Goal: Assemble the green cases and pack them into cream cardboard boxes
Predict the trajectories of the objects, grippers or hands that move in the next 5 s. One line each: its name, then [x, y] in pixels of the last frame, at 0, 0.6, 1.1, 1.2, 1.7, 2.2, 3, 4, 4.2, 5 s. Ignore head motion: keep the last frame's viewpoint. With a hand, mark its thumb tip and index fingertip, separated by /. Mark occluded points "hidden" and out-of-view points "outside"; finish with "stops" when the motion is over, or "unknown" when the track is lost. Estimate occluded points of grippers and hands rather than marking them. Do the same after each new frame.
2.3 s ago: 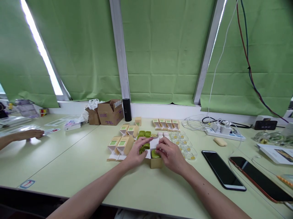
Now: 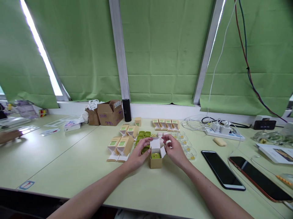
right hand: [166, 147]/[162, 140] [165, 147]/[161, 139] [164, 149]/[161, 139] [163, 149]/[161, 139] [160, 149]/[159, 140] [157, 150]/[158, 141] [157, 151]/[157, 141] [157, 150]/[157, 142] [159, 149]/[158, 142] [161, 154]/[160, 153]

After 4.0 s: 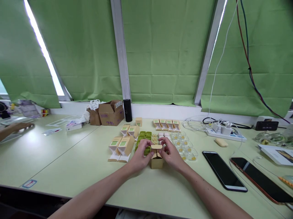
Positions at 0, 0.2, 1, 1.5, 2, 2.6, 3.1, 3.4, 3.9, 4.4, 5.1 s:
left hand: [154, 151]/[152, 147] [154, 151]/[153, 148] [152, 150]/[153, 149] [153, 150]/[154, 149] [155, 153]/[155, 150] [154, 155]/[155, 150] [153, 152]/[154, 149] [151, 149]/[152, 149] [150, 151]/[152, 148] [150, 151]/[152, 149] [162, 160]/[164, 146]
right hand: [158, 150]/[158, 142] [160, 149]/[159, 142] [162, 154]/[161, 153] [163, 159]/[162, 158] [162, 160]/[162, 160] [162, 160]/[163, 162] [165, 159]/[159, 151] [169, 153]/[162, 147] [167, 157]/[160, 148] [170, 150]/[162, 144] [173, 148]/[165, 140]

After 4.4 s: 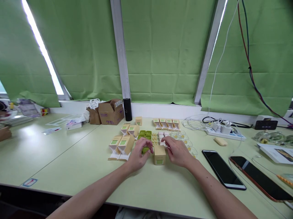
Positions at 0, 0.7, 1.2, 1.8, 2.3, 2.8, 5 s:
cream cardboard box: [159, 156] [160, 155] [160, 155] [142, 115] [139, 121] [140, 121] hidden
left hand: [149, 150]/[152, 148] [162, 159]/[164, 145] [160, 157]/[159, 150] [142, 117]/[144, 110] [140, 121]/[142, 116] [142, 120]/[141, 116] unknown
right hand: [170, 149]/[162, 143] [173, 147]/[165, 139] [173, 146]/[166, 137] [171, 144]/[165, 137] [171, 145]/[165, 136] [171, 146]/[164, 137] [168, 148]/[161, 139]

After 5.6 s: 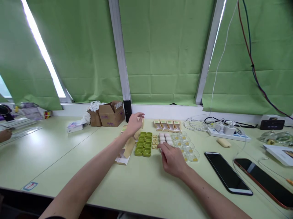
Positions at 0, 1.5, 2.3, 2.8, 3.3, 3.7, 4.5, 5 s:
green case shell: [147, 153] [148, 154] [155, 151] [158, 145] [161, 141] [161, 140] [159, 142] [160, 143]
left hand: [141, 119]/[144, 116] [144, 159]/[144, 160] [152, 157]/[151, 160] [148, 148]/[152, 142] [155, 144]/[160, 138] [158, 142]/[159, 135] [157, 142]/[157, 146] [154, 146]/[159, 137]
right hand: [166, 156]/[158, 149] [161, 156]/[157, 153] [159, 157]/[155, 146] [162, 150]/[160, 138] [165, 146]/[164, 135] [168, 142]/[167, 134] [161, 147]/[162, 138] [161, 146]/[162, 138]

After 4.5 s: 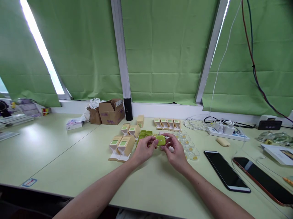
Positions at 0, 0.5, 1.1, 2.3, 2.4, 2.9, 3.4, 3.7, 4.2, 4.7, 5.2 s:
green case shell: [160, 141] [161, 141] [156, 141] [154, 135] [154, 135] [154, 136] [156, 138] [157, 139] [158, 140] [159, 142] [160, 144]
small cream plastic insert: hidden hidden hidden [155, 145] [155, 145] [157, 144] [162, 141] [166, 140] [163, 139] [162, 142] [161, 143]
left hand: [158, 140]/[158, 144] [155, 144]/[161, 135] [154, 144]/[159, 137] [154, 141]/[153, 131] [154, 141]/[153, 131] [153, 141]/[152, 132] [155, 144]/[155, 133] [157, 145]/[156, 135] [158, 146]/[157, 135] [159, 148]/[159, 137] [160, 149]/[161, 139]
right hand: [162, 145]/[163, 136] [163, 144]/[163, 136] [163, 143]/[162, 136] [159, 151]/[156, 150] [160, 151]/[156, 150] [163, 146]/[157, 145] [164, 140]/[163, 142] [167, 137]/[166, 142] [164, 141]/[165, 139] [165, 143]/[161, 142] [164, 143]/[161, 144]

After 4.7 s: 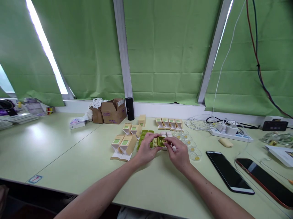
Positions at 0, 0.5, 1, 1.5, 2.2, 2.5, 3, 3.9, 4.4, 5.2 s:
left hand: [161, 147]/[161, 137] [162, 148]/[163, 138] [162, 149]/[164, 139] [162, 149]/[164, 139] [162, 147]/[163, 136] [158, 141]/[160, 138] [162, 142]/[160, 143] [162, 142]/[159, 143] [162, 141]/[159, 143] [160, 140]/[156, 141]
right hand: [166, 142]/[163, 141] [166, 143]/[163, 144] [166, 143]/[163, 145] [165, 144]/[162, 146] [167, 148]/[161, 136] stops

